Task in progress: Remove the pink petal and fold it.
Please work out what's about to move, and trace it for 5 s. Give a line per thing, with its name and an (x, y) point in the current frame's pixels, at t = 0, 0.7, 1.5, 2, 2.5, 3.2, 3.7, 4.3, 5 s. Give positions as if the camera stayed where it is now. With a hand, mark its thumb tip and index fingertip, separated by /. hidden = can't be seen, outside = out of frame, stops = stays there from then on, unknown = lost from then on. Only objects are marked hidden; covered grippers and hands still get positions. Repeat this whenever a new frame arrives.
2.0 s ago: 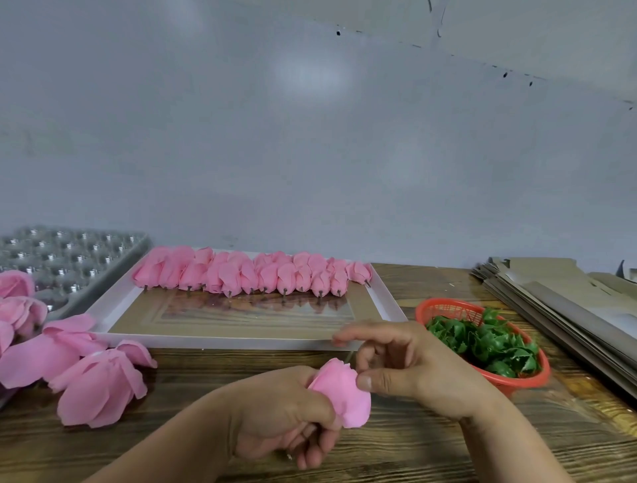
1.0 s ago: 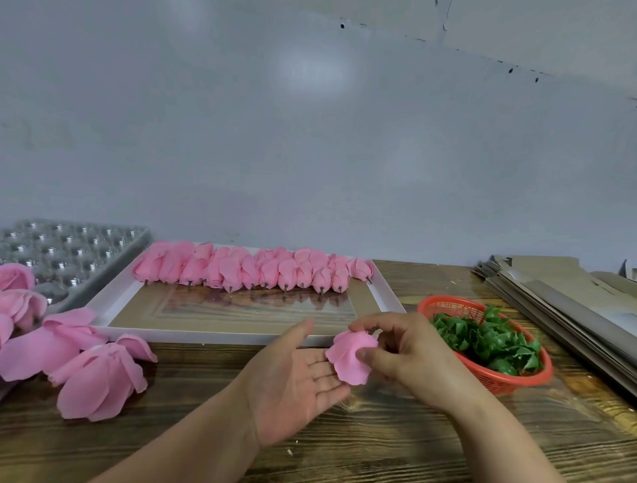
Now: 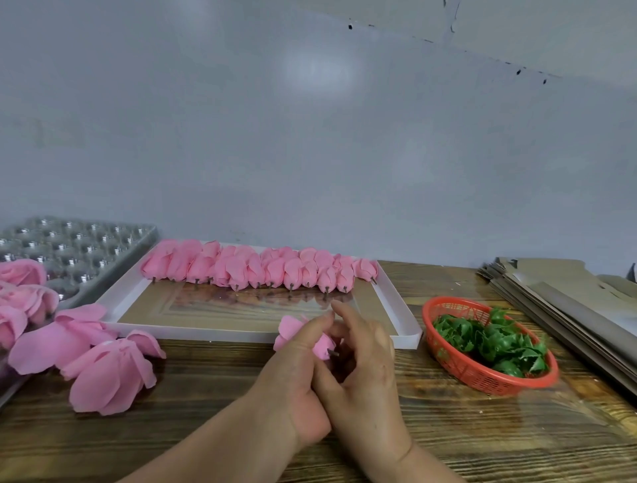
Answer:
pink rose bud: (302, 337) (305, 331) (298, 333) (298, 326) (304, 324) (308, 322) (304, 324) (302, 328) (297, 324)
left hand: (343, 315)/(350, 325) (316, 303)/(335, 311) (319, 302)/(352, 322) (325, 306)/(345, 315) (344, 314)/(359, 327) (358, 322)/(367, 333) (356, 330)/(367, 335) (335, 314)/(357, 332) (326, 307)/(350, 330)
right hand: (309, 357)/(326, 298) (307, 357)/(326, 329) (312, 356)/(310, 335) (303, 363)/(303, 343) (306, 362)/(313, 364) (311, 359)/(320, 375) (308, 360)/(313, 375) (307, 359)/(309, 358) (297, 368)/(301, 343)

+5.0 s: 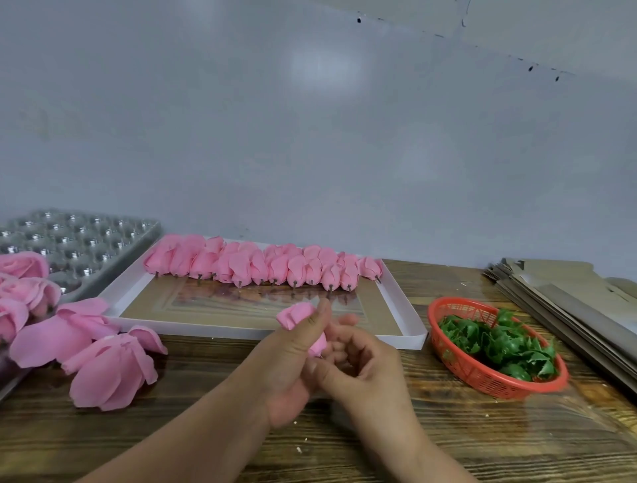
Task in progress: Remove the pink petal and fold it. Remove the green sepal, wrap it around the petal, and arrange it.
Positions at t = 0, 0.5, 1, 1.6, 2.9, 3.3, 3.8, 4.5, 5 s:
pink rose bud: (302, 323) (309, 324) (306, 331) (324, 335) (315, 338) (313, 336) (311, 334) (307, 330) (297, 319)
green sepal: hidden hidden hidden hidden hidden hidden hidden (457, 310) (322, 356)
left hand: (331, 306)/(356, 330) (344, 312)/(359, 325) (338, 327)/(338, 328) (357, 329)/(350, 364) (346, 327)/(342, 358) (343, 325)/(340, 356) (341, 324)/(337, 354) (335, 316)/(335, 347) (319, 296)/(330, 326)
right hand: (301, 367)/(305, 342) (311, 363)/(315, 353) (367, 328)/(370, 323) (455, 341)/(459, 350) (455, 353)/(439, 358) (464, 326)/(475, 333) (474, 326)/(479, 325) (469, 301)/(447, 303) (328, 371)/(303, 353)

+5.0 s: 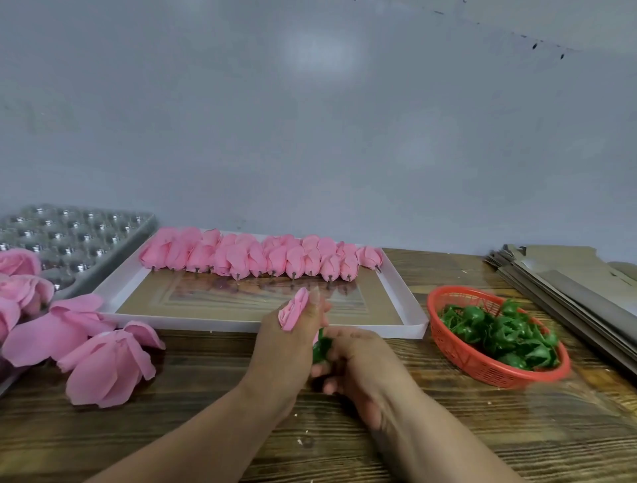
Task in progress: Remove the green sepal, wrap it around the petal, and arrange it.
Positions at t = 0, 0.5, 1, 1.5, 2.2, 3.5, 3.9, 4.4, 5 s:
pink rose bud: (295, 312) (305, 317) (296, 315) (289, 311) (297, 314) (305, 329) (295, 337) (316, 304) (286, 306)
green sepal: (321, 348) (322, 343) (323, 338) (320, 332) (321, 323) (318, 334) (303, 339) (307, 336) (313, 332)
left hand: (317, 287)/(329, 318) (332, 291)/(340, 328) (322, 296)/(335, 324) (300, 286)/(327, 295) (299, 285)/(336, 307) (309, 307)/(345, 328) (316, 321)/(341, 332) (352, 310)/(354, 336) (331, 303)/(349, 306)
right hand: (328, 363)/(302, 345) (308, 358)/(290, 351) (314, 355)/(302, 334) (311, 345)/(297, 318) (312, 343)/(314, 325) (314, 344)/(305, 314) (301, 343)/(302, 317) (320, 323)/(316, 324) (296, 350)/(302, 316)

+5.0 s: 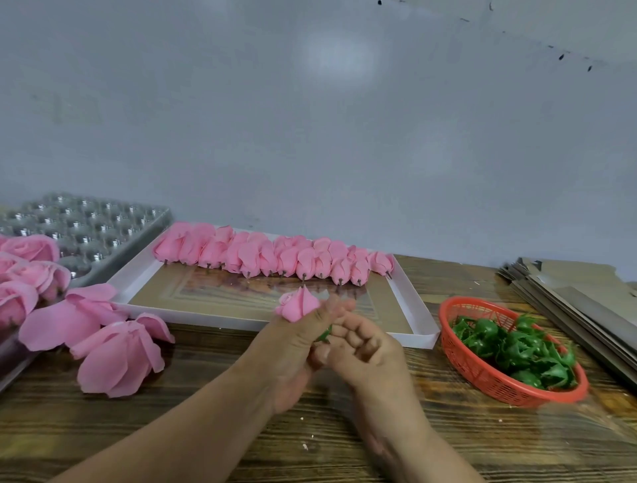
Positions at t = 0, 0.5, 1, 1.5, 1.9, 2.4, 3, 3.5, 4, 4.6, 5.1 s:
pink rose bud: (299, 307) (319, 311) (311, 305) (323, 308) (316, 306) (332, 318) (339, 331) (341, 341) (363, 391) (361, 397) (347, 358)
left hand: (345, 307)/(362, 311) (364, 338)/(373, 328) (363, 303)/(360, 315) (377, 334)/(371, 337) (372, 329)/(366, 321) (357, 345)/(357, 344) (370, 357)/(382, 337) (371, 368)/(380, 351) (379, 417)/(374, 403) (377, 413)/(375, 408) (358, 378)/(356, 372)
right hand: (307, 352)/(314, 318) (313, 347)/(312, 333) (308, 352)/(315, 323) (325, 344)/(315, 340) (348, 336)/(344, 345) (340, 331)/(346, 349) (356, 324)/(351, 320) (361, 322)/(355, 330) (353, 360)/(355, 370) (340, 363)/(350, 377) (329, 374)/(346, 363)

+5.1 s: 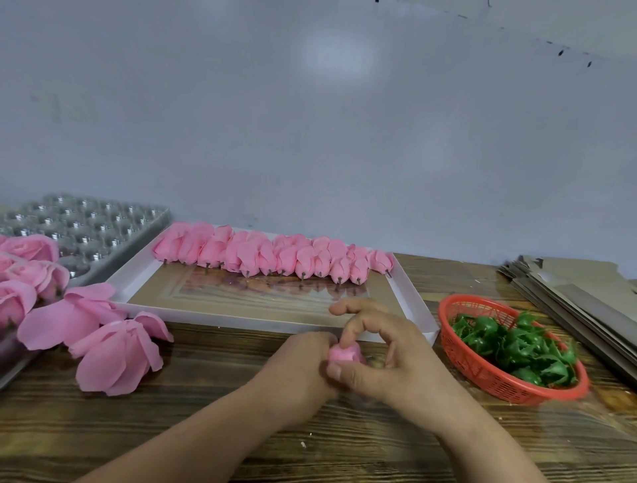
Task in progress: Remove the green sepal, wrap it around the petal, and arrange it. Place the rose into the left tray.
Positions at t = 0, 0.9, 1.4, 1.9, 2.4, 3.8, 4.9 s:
pink rose bud: (344, 356) (341, 344) (305, 307) (313, 309) (311, 305) (338, 325) (68, 237)
green sepal: hidden hidden (327, 340) (323, 355) (331, 343) (342, 368) (102, 258)
left hand: (356, 376)/(355, 369) (365, 355)/(361, 362) (340, 300)/(355, 301) (365, 325)/(374, 329) (368, 312)/(368, 322) (370, 345)/(379, 331) (100, 245)/(115, 229)
right hand: (326, 372)/(344, 360) (357, 315)/(354, 321) (308, 353)/(315, 321) (307, 359)/(306, 343) (304, 353)/(304, 325) (341, 356)/(314, 349) (315, 376)/(296, 361)

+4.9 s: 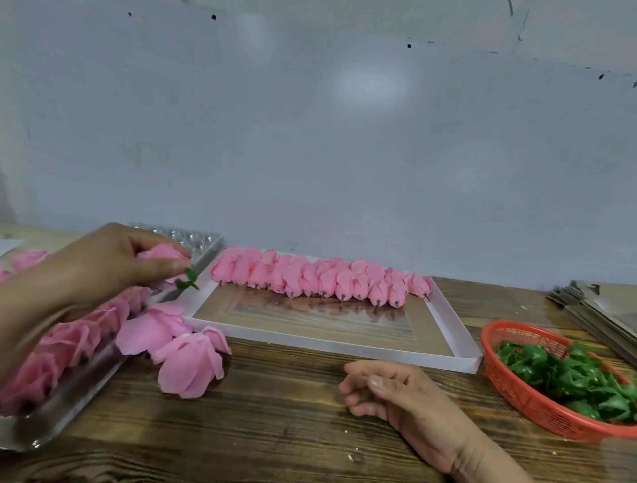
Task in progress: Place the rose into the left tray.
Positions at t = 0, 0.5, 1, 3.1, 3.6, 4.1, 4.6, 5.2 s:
pink rose bud: (164, 263) (85, 245) hidden hidden (122, 264) (146, 273) (153, 282) hidden
green sepal: (187, 280) (105, 265) hidden hidden (126, 282) hidden hidden hidden
left hand: (187, 270)/(196, 257) (101, 255)/(110, 244) unknown

